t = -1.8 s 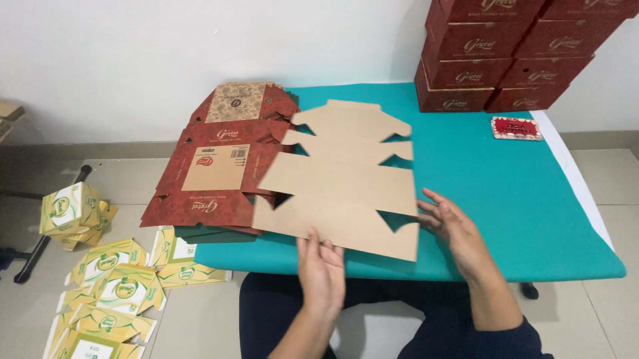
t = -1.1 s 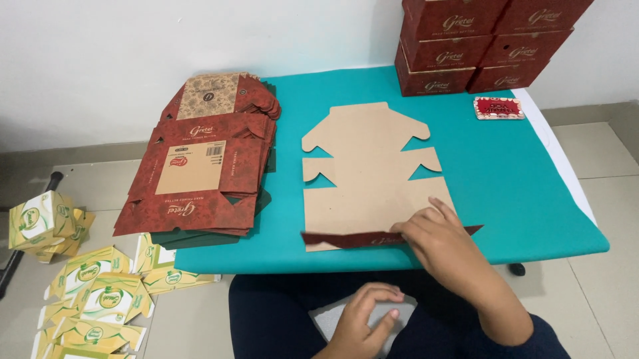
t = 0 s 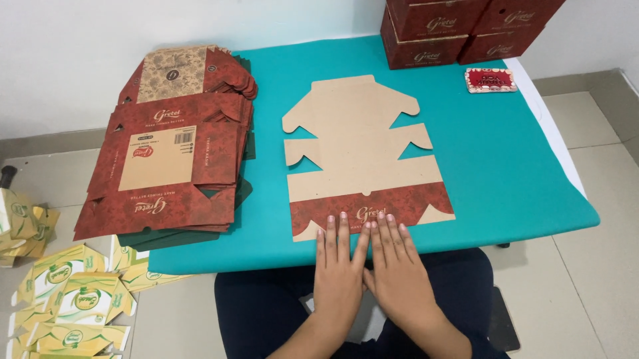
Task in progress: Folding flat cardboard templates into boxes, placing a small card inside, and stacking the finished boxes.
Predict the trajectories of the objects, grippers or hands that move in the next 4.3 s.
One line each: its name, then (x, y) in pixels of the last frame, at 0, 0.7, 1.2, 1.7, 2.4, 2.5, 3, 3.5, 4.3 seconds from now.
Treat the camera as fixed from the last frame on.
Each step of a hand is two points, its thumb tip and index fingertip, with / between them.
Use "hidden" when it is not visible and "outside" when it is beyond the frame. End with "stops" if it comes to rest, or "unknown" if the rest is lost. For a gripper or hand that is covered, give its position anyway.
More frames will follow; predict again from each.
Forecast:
red and tan cardboard box template: (359, 158) (363, 158) (369, 170) (365, 172) (366, 174) (367, 173) (371, 175) stops
left hand: (363, 266)/(366, 223) (376, 277)/(349, 225) (345, 249)/(349, 230) (365, 225)/(354, 188) (392, 271)/(362, 202) (371, 246)/(359, 199) (387, 262)/(360, 199) (395, 269)/(362, 203) (385, 253)/(360, 204)
right hand: (358, 267)/(375, 222) (403, 237)/(401, 211) (408, 226)/(405, 213) (388, 159)/(378, 143) (369, 208)/(376, 180) (364, 234)/(368, 200) (373, 232)/(391, 198) (388, 233)/(418, 200) (395, 233)/(411, 197)

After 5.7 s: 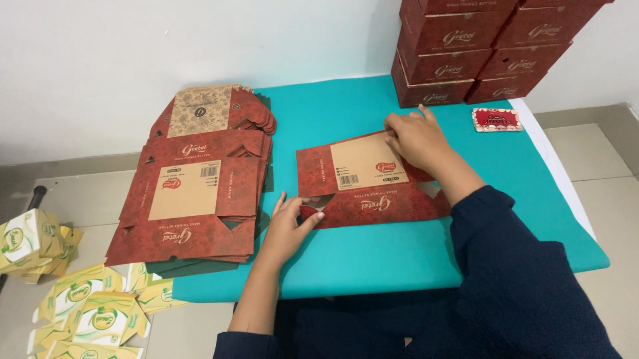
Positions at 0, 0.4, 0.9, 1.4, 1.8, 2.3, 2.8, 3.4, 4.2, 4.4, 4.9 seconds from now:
red and tan cardboard box template: (370, 179) (375, 183) (371, 182) (371, 183) (373, 185) (393, 208) (393, 209) (464, 154) (420, 220) (421, 223) (403, 221)
left hand: (321, 216)/(312, 208) (331, 219)/(324, 195) (364, 248)/(356, 217) (378, 252)/(357, 216) (378, 256)/(346, 219) (365, 255)/(354, 236) (363, 255)/(356, 241) (362, 258)/(345, 231) (379, 281)/(397, 263) (363, 276)/(376, 265) (314, 254)/(290, 226)
right hand: (389, 142)/(392, 129) (394, 151)/(394, 130) (366, 244)/(364, 212) (416, 236)/(429, 212) (402, 240)/(397, 216) (444, 192)/(461, 185) (450, 193)/(451, 186) (542, 170)/(538, 164) (417, 280)/(412, 257) (422, 271)/(419, 253) (384, 273)/(376, 255)

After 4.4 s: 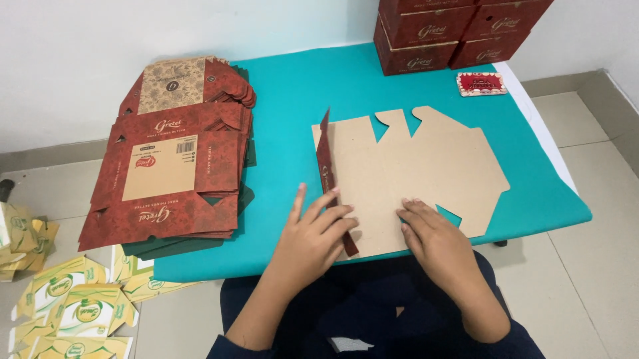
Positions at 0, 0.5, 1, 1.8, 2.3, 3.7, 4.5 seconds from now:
red and tan cardboard box template: (401, 179) (383, 178) (385, 176) (388, 171) (385, 168) (389, 165) (391, 163)
left hand: (345, 235)/(357, 223) (295, 219)/(268, 191) (322, 247)/(305, 222) (358, 270)/(317, 218) (359, 268)/(321, 215) (355, 262)/(324, 214) (423, 266)/(391, 201)
right hand: (404, 228)/(401, 212) (366, 232)/(357, 214) (325, 230)/(322, 216) (389, 240)/(382, 215) (369, 196)/(369, 180) (360, 223)/(359, 205) (430, 253)/(428, 214)

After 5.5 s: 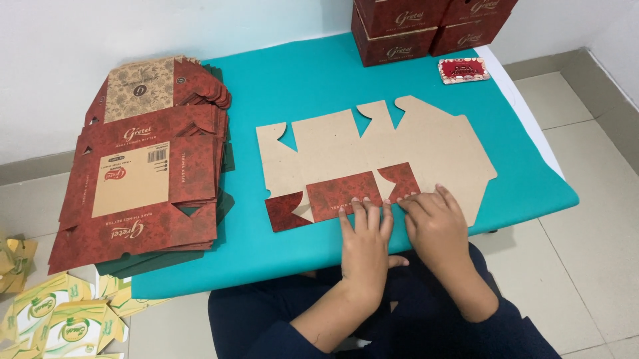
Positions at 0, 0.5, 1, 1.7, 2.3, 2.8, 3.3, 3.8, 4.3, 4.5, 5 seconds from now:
red and tan cardboard box template: (372, 163) (373, 163) (373, 165) (378, 161) (373, 163) (338, 159) (331, 166) (341, 164) (332, 154) stops
left hand: (405, 264)/(382, 199) (405, 258)/(394, 198) (419, 261)/(394, 197) (449, 254)/(423, 191) (462, 261)/(442, 190) (376, 268)/(372, 222) (371, 272)/(358, 227) (366, 254)/(340, 223) (314, 267)/(301, 241) (337, 293)/(313, 252) (347, 293)/(314, 250)
right hand: (407, 212)/(403, 201) (406, 233)/(405, 201) (492, 235)/(490, 228) (456, 208)/(448, 186) (477, 201)/(470, 180) (462, 234)/(441, 210) (412, 244)/(408, 238) (397, 262)/(392, 254) (323, 251)/(326, 244) (325, 261)/(323, 238) (356, 253)/(350, 239)

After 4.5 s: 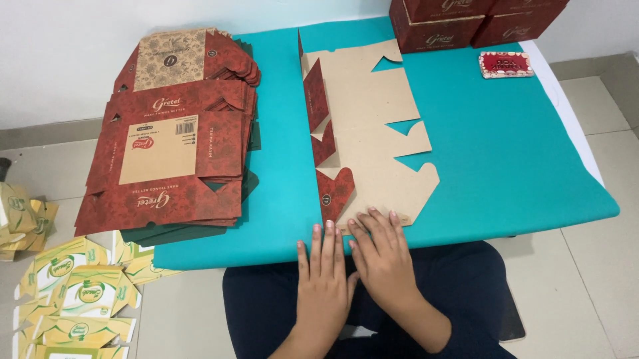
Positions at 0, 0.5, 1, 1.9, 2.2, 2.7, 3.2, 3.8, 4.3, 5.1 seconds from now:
red and tan cardboard box template: (367, 138) (367, 138) (363, 140) (392, 177) (413, 182) (428, 183) (422, 185) (424, 186) (423, 184) (429, 173)
left hand: (360, 277)/(339, 234) (369, 278)/(340, 232) (350, 263)/(339, 232) (354, 278)/(361, 265) (316, 242)/(329, 220) (311, 226)/(312, 200) (315, 222)/(307, 214) (325, 244)/(308, 217) (324, 245)/(311, 214) (406, 259)/(377, 217)
right hand: (352, 243)/(352, 221) (383, 239)/(379, 224) (352, 252)/(350, 237) (413, 272)/(394, 236) (387, 274)/(380, 248) (352, 229)/(345, 216) (335, 203)/(336, 195) (360, 233)/(357, 215) (348, 239)/(341, 213) (407, 210)/(417, 181)

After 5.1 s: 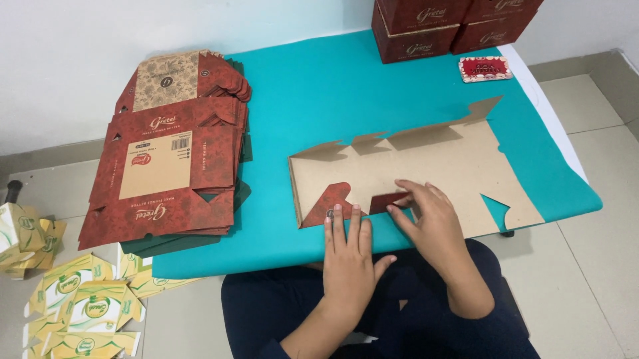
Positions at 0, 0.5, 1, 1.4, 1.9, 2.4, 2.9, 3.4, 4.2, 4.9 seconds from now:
red and tan cardboard box template: (411, 174) (409, 173) (409, 173) (409, 172) (416, 173) (397, 180) (391, 182) (394, 180) (391, 183) (384, 180)
left hand: (395, 258)/(364, 219) (399, 263)/(371, 209) (399, 260)/(372, 207) (398, 259)/(371, 208) (418, 265)/(382, 212) (414, 272)/(383, 213) (416, 263)/(389, 209) (411, 256)/(391, 209) (449, 237)/(463, 193) (469, 237)/(466, 192)
right hand: (392, 210)/(399, 182) (386, 208)/(384, 196) (392, 221)/(390, 209) (384, 228)/(380, 208) (437, 248)/(438, 206) (431, 205)/(425, 184) (413, 209)/(414, 186) (429, 228)/(424, 204) (450, 226)/(438, 209) (508, 222)/(500, 202)

